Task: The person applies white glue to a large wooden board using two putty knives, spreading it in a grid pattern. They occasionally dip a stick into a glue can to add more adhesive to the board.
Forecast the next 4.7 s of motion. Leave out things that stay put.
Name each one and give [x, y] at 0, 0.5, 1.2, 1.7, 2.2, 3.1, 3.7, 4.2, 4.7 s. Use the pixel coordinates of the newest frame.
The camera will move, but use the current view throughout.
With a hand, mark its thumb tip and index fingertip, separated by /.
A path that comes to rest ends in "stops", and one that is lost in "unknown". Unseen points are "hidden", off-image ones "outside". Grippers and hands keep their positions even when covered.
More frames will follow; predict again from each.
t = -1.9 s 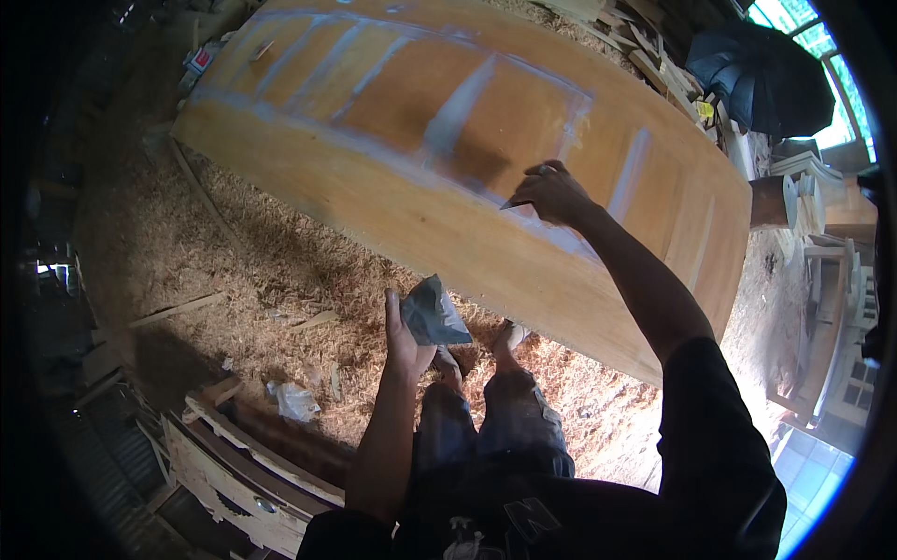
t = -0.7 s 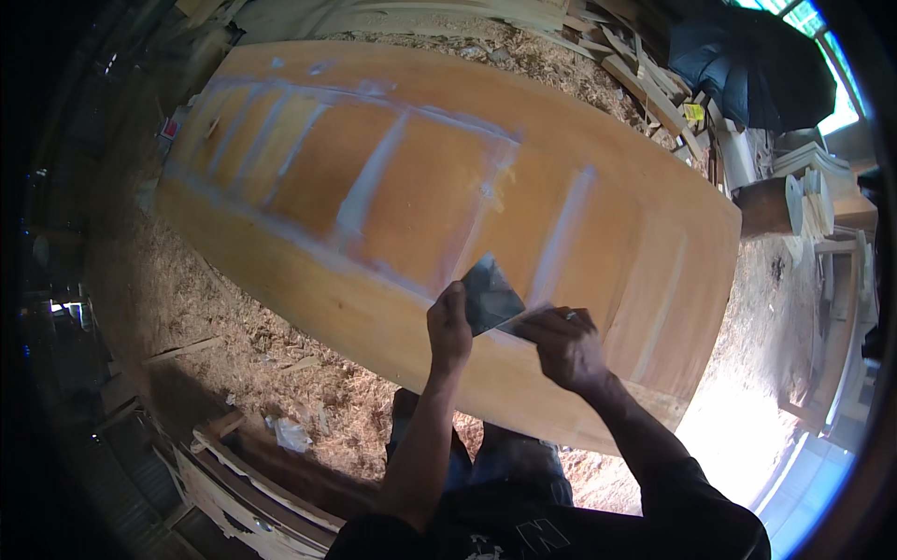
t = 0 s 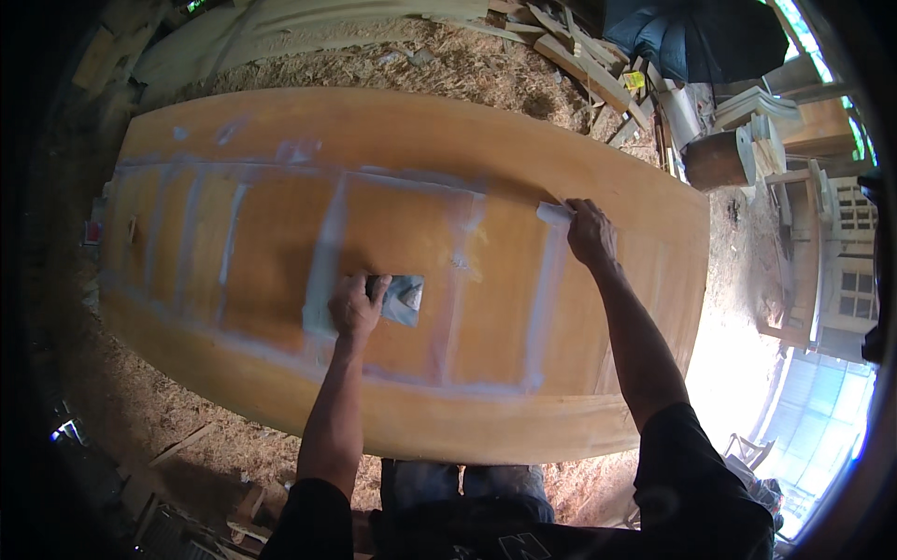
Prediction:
square metal putty scraper: [565, 207] [521, 203] [570, 230] [461, 274] [638, 238] [596, 226] [620, 235] [598, 219] [634, 236]
left hand: [386, 274]/[369, 283] [387, 281]/[374, 291] [390, 279]/[375, 291] [387, 275]/[375, 289] [380, 274]/[371, 284] [351, 268]/[348, 280] stops
right hand: [571, 226]/[563, 211] [530, 220]/[520, 200] [573, 211]/[585, 216] [476, 279]/[468, 274] [654, 240]/[640, 222] [600, 246]/[588, 227] [626, 238]/[623, 227] [608, 229]/[596, 216] [644, 253]/[635, 233]

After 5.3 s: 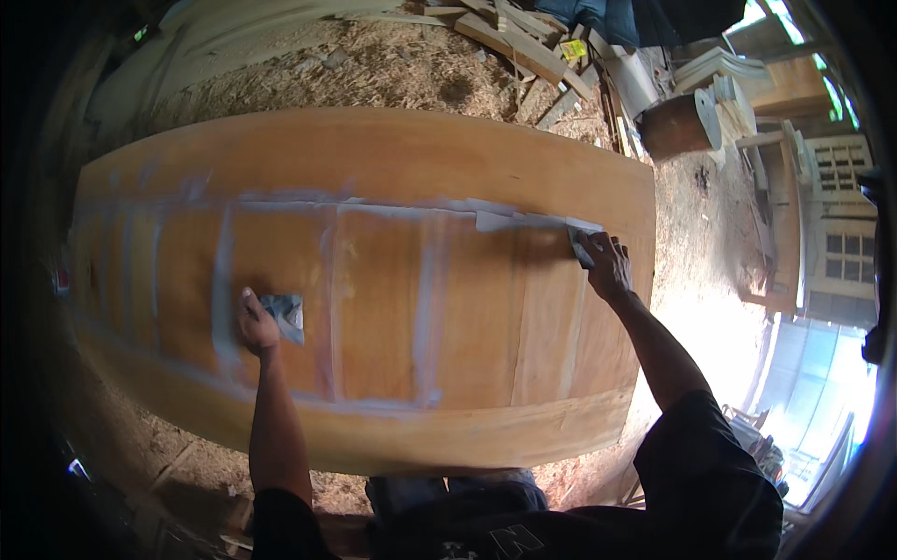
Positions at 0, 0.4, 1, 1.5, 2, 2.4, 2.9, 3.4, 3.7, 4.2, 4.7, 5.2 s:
square metal putty scraper: [283, 316] [256, 310] [337, 453] [383, 441] [378, 440] [385, 432] [392, 431] [394, 432] [391, 430] [393, 430] [397, 431] [403, 432]
square metal putty scraper: [582, 246] [619, 239] [645, 237] [627, 232] [444, 210] [569, 196] [647, 216] [615, 234] [633, 223] [617, 216] [536, 244] [524, 220]
left hand: [245, 289]/[247, 290] [238, 287]/[223, 288] [302, 442]/[304, 427] [348, 431]/[347, 422] [344, 429]/[346, 422] [350, 429]/[347, 425] [360, 427]/[356, 425] [361, 428]/[361, 430] [356, 427]/[352, 426] [361, 427]/[358, 428] [363, 427]/[363, 429] [363, 431]/[366, 431]
right hand: [599, 258]/[584, 234] [619, 260]/[612, 240] [647, 249]/[643, 234] [628, 230]/[632, 226] [450, 213]/[460, 204] [578, 203]/[574, 197] [650, 218]/[642, 209] [630, 235]/[616, 228] [637, 229]/[635, 221] [625, 221]/[617, 213] [559, 249]/[535, 256] [544, 224]/[523, 220]

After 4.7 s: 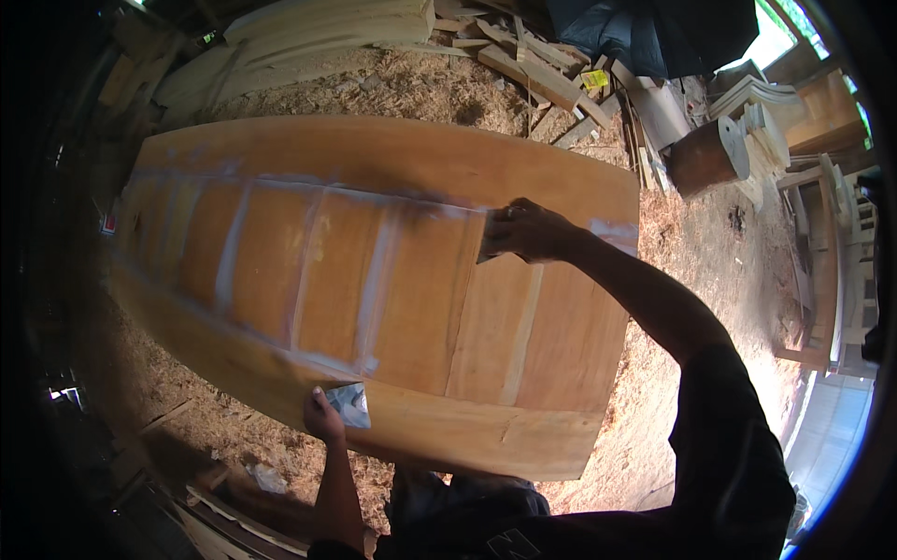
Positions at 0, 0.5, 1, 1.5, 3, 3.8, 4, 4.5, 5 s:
square metal putty scraper: [348, 405] [351, 406] [352, 403] [355, 400] [364, 392] stops
square metal putty scraper: [491, 237] [484, 216] [476, 284] [470, 328] [456, 354] [479, 242] [458, 340] [454, 382] [437, 403]
left hand: [314, 387]/[319, 395] [312, 390]/[320, 396] [312, 390]/[320, 392] [318, 387]/[325, 386] [333, 381]/[336, 388] stops
right hand: [515, 245]/[488, 248] [503, 220]/[485, 217] [494, 300]/[464, 293] [492, 350]/[462, 343] [471, 366]/[451, 364] [483, 249]/[476, 236] [458, 347]/[465, 343] [462, 393]/[439, 387] [448, 415]/[436, 405]

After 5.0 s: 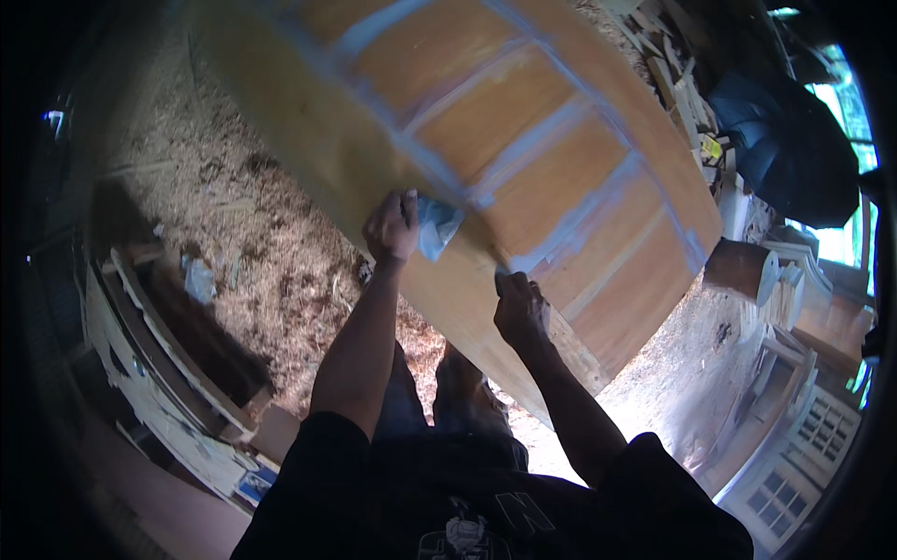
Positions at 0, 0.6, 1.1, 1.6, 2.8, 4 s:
square metal putty scraper: [436, 227] [385, 227] [398, 221] [392, 182] [397, 191] [377, 176]
square metal putty scraper: [502, 281] [520, 268] [413, 232] [497, 248] [480, 190] [544, 283]
left hand: [413, 193]/[405, 204] [364, 199]/[378, 199] [373, 198]/[391, 200] [363, 159]/[378, 170] [381, 164]/[379, 171] [357, 148]/[364, 156]
right hand: [506, 299]/[498, 283] [517, 275]/[517, 265] [434, 252]/[423, 228] [500, 269]/[500, 248] [492, 207]/[473, 191] [534, 297]/[540, 273]

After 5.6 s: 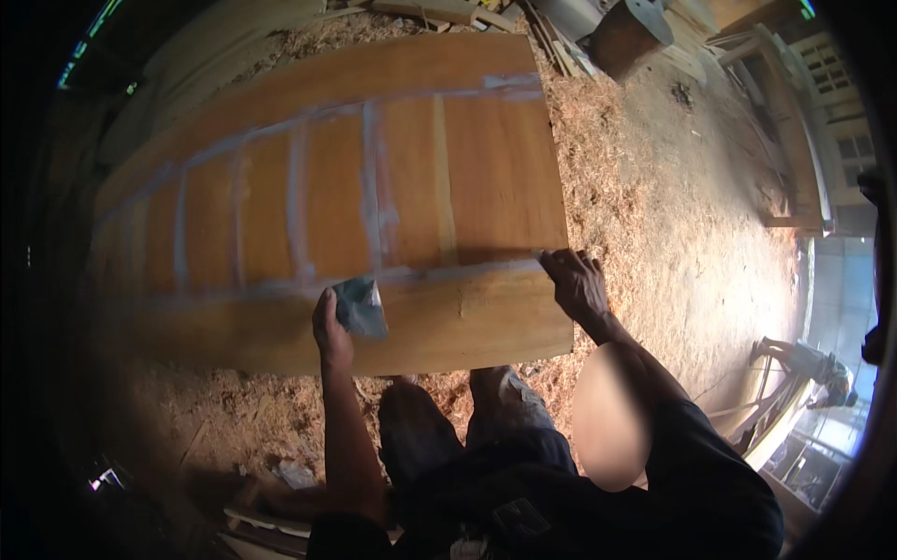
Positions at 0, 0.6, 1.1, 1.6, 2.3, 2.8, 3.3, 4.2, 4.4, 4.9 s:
square metal putty scraper: [359, 307] [359, 327] [346, 361] [313, 374] [282, 338] [266, 354] [274, 351] [366, 294] [383, 290] [447, 264]
square metal putty scraper: [549, 262] [582, 252] [388, 261] [410, 274] [327, 302] [353, 294] [376, 317] [362, 276] [394, 274] [469, 274]
left hand: [326, 298]/[335, 287] [323, 323]/[338, 306] [311, 366]/[323, 346] [281, 379]/[294, 361] [251, 347]/[269, 332] [239, 364]/[252, 346] [244, 356]/[261, 338] [333, 283]/[357, 272] [349, 283]/[369, 271] [450, 276]/[439, 242]
right hand: [556, 281]/[542, 263] [574, 262]/[567, 255] [394, 268]/[403, 261] [429, 293]/[417, 279] [342, 315]/[329, 303] [358, 306]/[355, 296] [390, 323]/[379, 314] [379, 303]/[360, 275] [414, 296]/[396, 271] [474, 262]/[464, 258]

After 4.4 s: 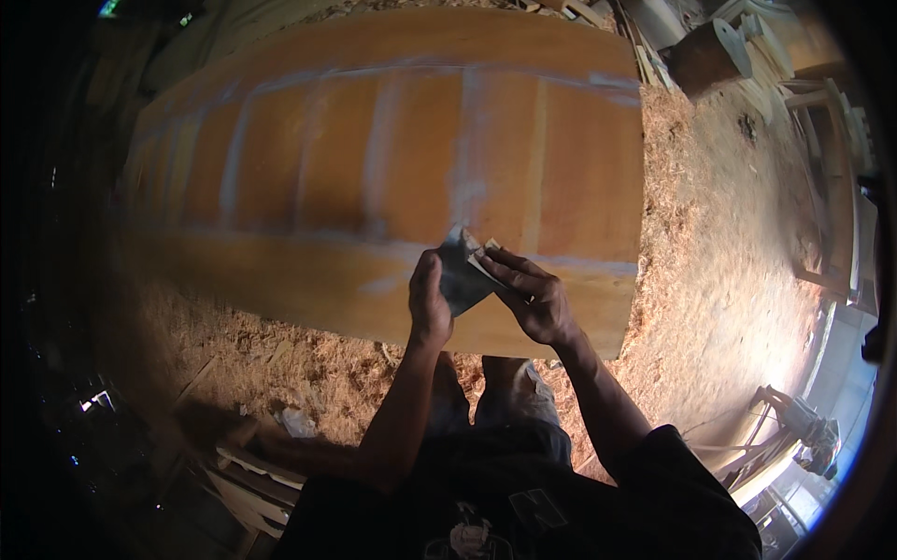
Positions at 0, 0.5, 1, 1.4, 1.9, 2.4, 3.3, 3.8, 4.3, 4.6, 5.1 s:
square metal putty scraper: [462, 273] [537, 261] [502, 287] [462, 283] [467, 282] [464, 284] [462, 287] [463, 284] [464, 278] stops
square metal putty scraper: [485, 262] [550, 273] [550, 190] [557, 239] [553, 207] [559, 177] [563, 114] [558, 63] [541, 199] [539, 245] [543, 206]
left hand: [428, 259]/[450, 250] [537, 273]/[534, 237] [488, 279]/[491, 276] [436, 275]/[442, 290] [446, 269]/[445, 287] [437, 268]/[438, 290] [430, 274]/[435, 284] [428, 273]/[437, 285] [430, 267]/[439, 286] [429, 266]/[437, 286] [431, 263]/[438, 278]
right hand: [500, 287]/[489, 259] [558, 263]/[547, 256] [571, 204]/[554, 190] [572, 257]/[550, 258] [577, 221]/[552, 228] [580, 182]/[556, 191] [585, 117]/[562, 123] [566, 70]/[552, 63] [551, 210]/[537, 201] [552, 254]/[537, 245] [547, 222]/[536, 213]

